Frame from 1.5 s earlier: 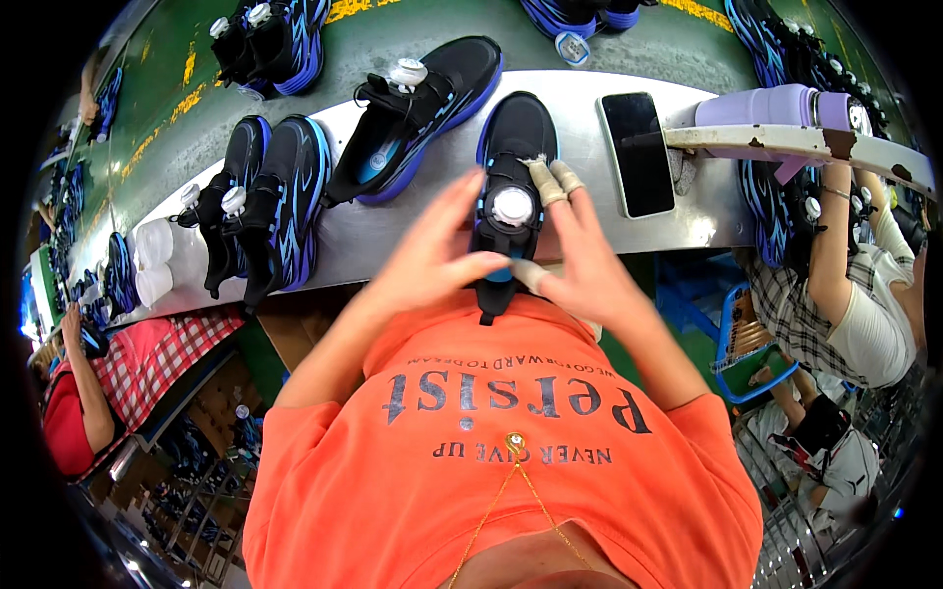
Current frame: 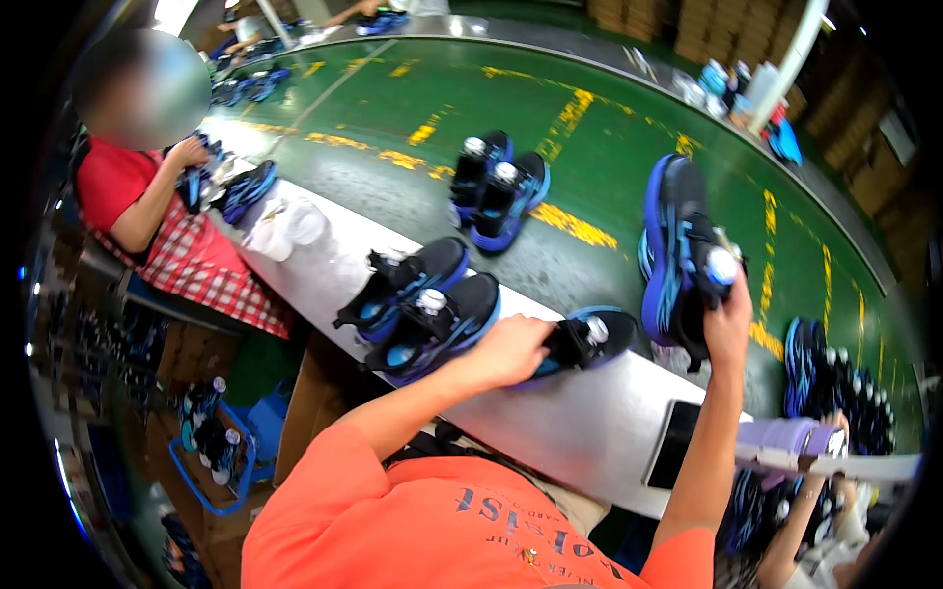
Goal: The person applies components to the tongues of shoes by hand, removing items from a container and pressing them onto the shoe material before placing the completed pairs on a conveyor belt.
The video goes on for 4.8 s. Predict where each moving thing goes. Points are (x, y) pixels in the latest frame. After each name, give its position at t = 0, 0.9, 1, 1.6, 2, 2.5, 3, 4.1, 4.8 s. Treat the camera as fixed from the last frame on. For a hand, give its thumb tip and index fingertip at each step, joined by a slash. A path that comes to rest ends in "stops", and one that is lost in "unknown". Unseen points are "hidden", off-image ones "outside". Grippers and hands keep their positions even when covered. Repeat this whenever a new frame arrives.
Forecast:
black and blue sneaker with white dial: (681, 258) (715, 307) stops
black and blue sneaker with white dial: (572, 345) (575, 397) (578, 402) (582, 418) (594, 415) (586, 424) (599, 412) (593, 421) (593, 422)
left hand: (545, 344)/(551, 325) (556, 388)/(566, 376) (563, 392)/(569, 380) (580, 426)/(570, 438) (581, 436)/(577, 447) (580, 448)/(579, 457) (574, 444)/(576, 455) (584, 431)/(601, 406) (532, 485)/(551, 469)
right hand: (714, 300)/(729, 263) (593, 431)/(598, 373) (588, 427)/(593, 374) (596, 440)/(596, 399) (603, 441)/(613, 416) (599, 451)/(605, 415) (591, 447)/(597, 410) (631, 383)/(645, 360) (615, 434)/(625, 391)

